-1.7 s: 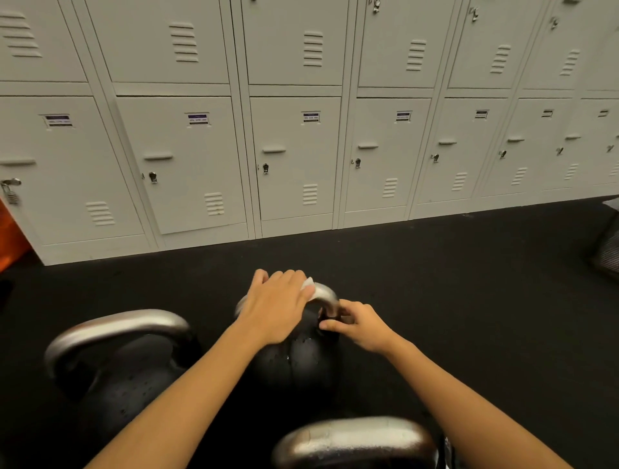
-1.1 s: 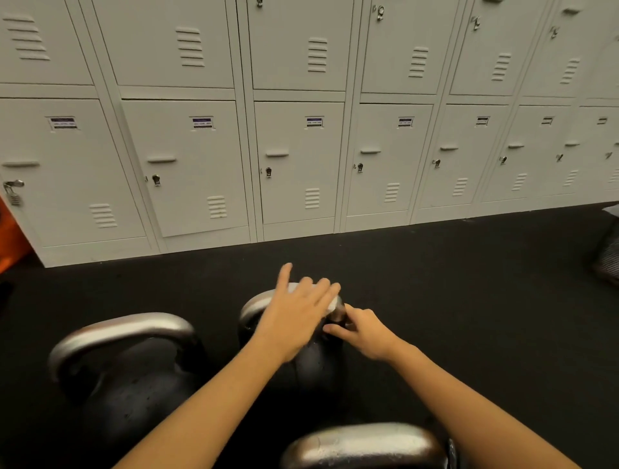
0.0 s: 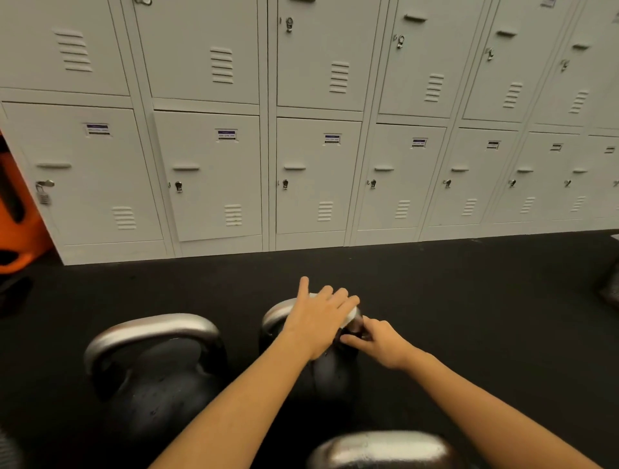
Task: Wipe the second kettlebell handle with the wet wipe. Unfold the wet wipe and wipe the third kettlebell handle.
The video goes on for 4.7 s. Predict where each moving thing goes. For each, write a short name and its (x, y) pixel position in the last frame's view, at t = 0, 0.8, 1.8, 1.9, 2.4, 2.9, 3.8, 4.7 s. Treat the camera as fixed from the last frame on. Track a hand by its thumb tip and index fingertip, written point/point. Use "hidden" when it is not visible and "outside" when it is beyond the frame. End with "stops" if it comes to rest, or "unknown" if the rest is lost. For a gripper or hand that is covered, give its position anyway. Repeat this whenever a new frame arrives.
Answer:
white wet wipe: (339, 305) (304, 310) (75, 183) (2, 148) outside outside outside outside
left hand: (328, 324)/(356, 288) (286, 332)/(292, 286) (72, 162)/(118, 149) outside/(44, 93) outside outside outside outside
right hand: (342, 338)/(342, 331) (353, 336)/(368, 330) (70, 172)/(85, 158) outside/(5, 119) outside outside outside outside

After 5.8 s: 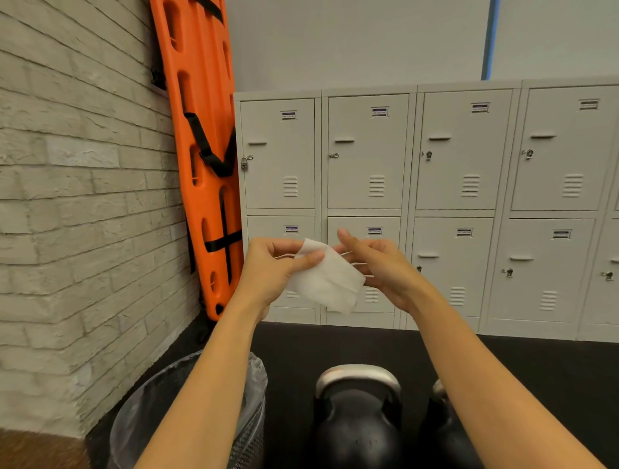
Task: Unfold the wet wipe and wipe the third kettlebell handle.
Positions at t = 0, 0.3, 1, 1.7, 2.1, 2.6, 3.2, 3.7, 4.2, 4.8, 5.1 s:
white wet wipe: (328, 278) (320, 281) (311, 261) (314, 267) (317, 269) (337, 330) outside outside outside outside outside
left hand: (320, 254)/(314, 244) (313, 260)/(305, 249) (300, 243)/(289, 230) (303, 249)/(291, 236) (306, 254)/(293, 243) (326, 314)/(318, 291) outside outside outside outside outside
right hand: (336, 235)/(328, 255) (338, 263)/(338, 266) (344, 243)/(336, 258) (329, 256)/(327, 258) (336, 256)/(338, 255) (337, 312)/(322, 310) outside/(284, 462) outside outside outside outside

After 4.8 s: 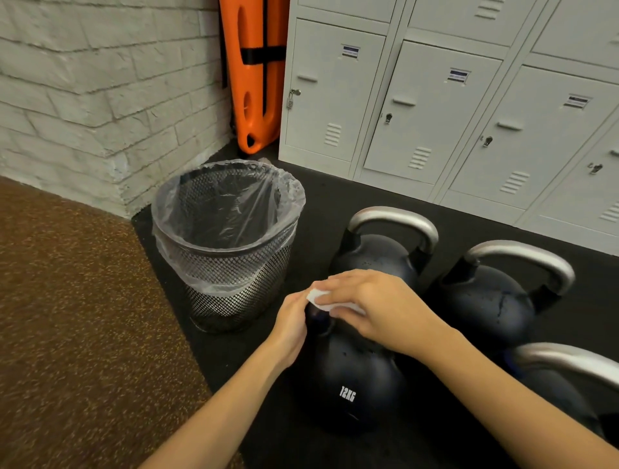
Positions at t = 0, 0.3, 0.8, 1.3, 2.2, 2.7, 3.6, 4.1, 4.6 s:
white wet wipe: (329, 301) (325, 295) (311, 299) (345, 301) (320, 301) (321, 305) (356, 309) (370, 301) (401, 315)
left hand: (317, 288)/(338, 292) (318, 286)/(340, 288) (316, 284)/(338, 295) (312, 292)/(327, 296) (317, 297)/(328, 299) (317, 294)/(329, 296) (315, 291)/(327, 293) (365, 285)/(361, 251) (410, 314)/(395, 303)
right hand: (333, 309)/(312, 300) (333, 313)/(316, 312) (323, 318)/(311, 312) (319, 303)/(317, 282) (313, 302)/(311, 289) (331, 307)/(314, 296) (325, 284)/(325, 287) (348, 316)/(358, 240) (410, 364)/(414, 344)

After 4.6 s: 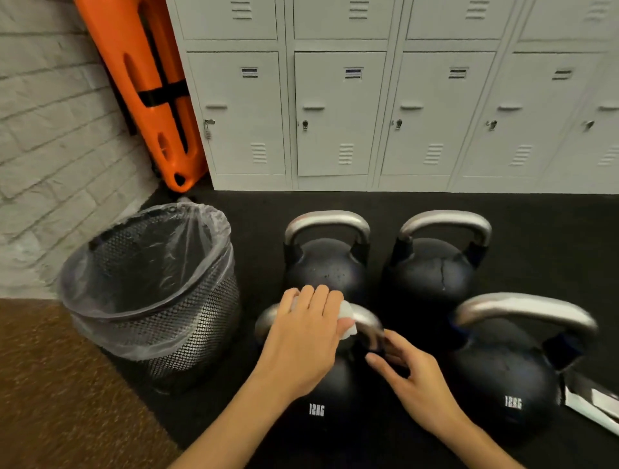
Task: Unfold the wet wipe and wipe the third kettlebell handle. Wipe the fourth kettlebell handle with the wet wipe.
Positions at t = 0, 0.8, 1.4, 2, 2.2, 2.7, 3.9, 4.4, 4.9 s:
white wet wipe: (340, 315) (350, 307) (348, 307) (340, 317) (323, 315) (299, 315) (495, 235) (595, 284) (568, 262)
left hand: (346, 313)/(335, 304) (369, 344)/(371, 324) (362, 339)/(370, 313) (335, 333)/(350, 295) (326, 328)/(334, 295) (301, 326)/(305, 297) (467, 199)/(505, 208) (559, 261)/(577, 248) (451, 289)/(463, 277)
right hand: (364, 360)/(365, 337) (372, 355)/(365, 346) (372, 356)/(365, 340) (373, 357)/(366, 341) (372, 358)/(365, 341) (373, 357)/(365, 333) (563, 262)/(557, 241) (561, 270)/(541, 256) (561, 264)/(547, 240)

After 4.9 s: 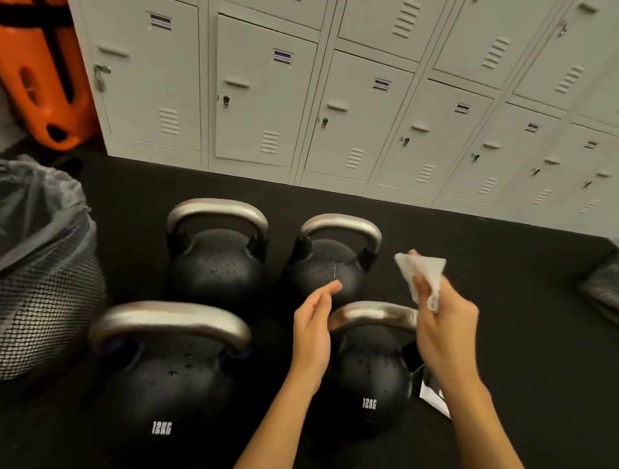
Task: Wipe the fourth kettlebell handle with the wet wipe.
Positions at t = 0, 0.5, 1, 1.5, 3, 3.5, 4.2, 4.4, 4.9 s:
white wet wipe: (423, 277) (382, 322) (370, 303) (341, 308) (359, 353) (343, 344) (416, 334) (438, 342) (447, 335)
left hand: (328, 295)/(341, 283) (329, 310)/(352, 311) (327, 314)/(343, 307) (327, 325)/(334, 310) stops
right hand: (417, 279)/(411, 254) (391, 334)/(365, 294) (364, 306)/(357, 321) (334, 314)/(358, 326) (367, 388)/(363, 322) (346, 377)/(349, 320) (416, 349)/(431, 310) (435, 349)/(441, 320) (437, 329)/(422, 329)

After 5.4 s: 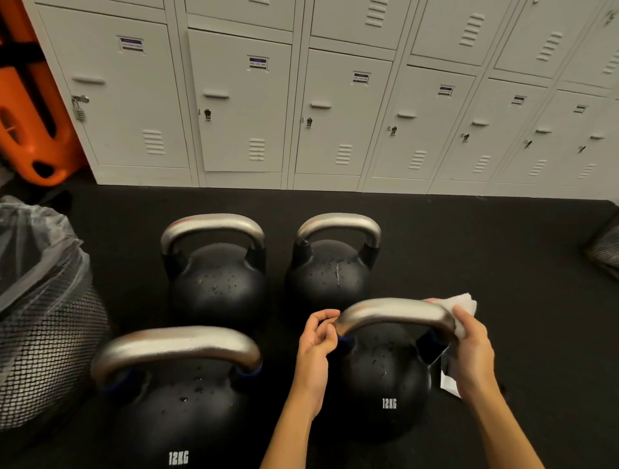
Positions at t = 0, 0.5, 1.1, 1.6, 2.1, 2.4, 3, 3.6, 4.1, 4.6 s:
white wet wipe: (458, 311) (431, 314) (450, 319) hidden hidden hidden (445, 310) (382, 308) (384, 311) (353, 320)
left hand: (336, 330)/(343, 316) (335, 328)/(347, 317) (436, 340)/(446, 286) (445, 338)/(443, 308) (420, 340)/(436, 318) (438, 356)/(421, 336) (439, 299)/(421, 313) (399, 319)/(394, 296) (379, 332)/(403, 291) (356, 334)/(345, 298)
right hand: (453, 307)/(429, 309) (436, 316)/(415, 291) (479, 359)/(501, 322) (425, 369)/(431, 344) (426, 368)/(433, 344) (421, 379)/(422, 362) (428, 361)/(430, 345) stops

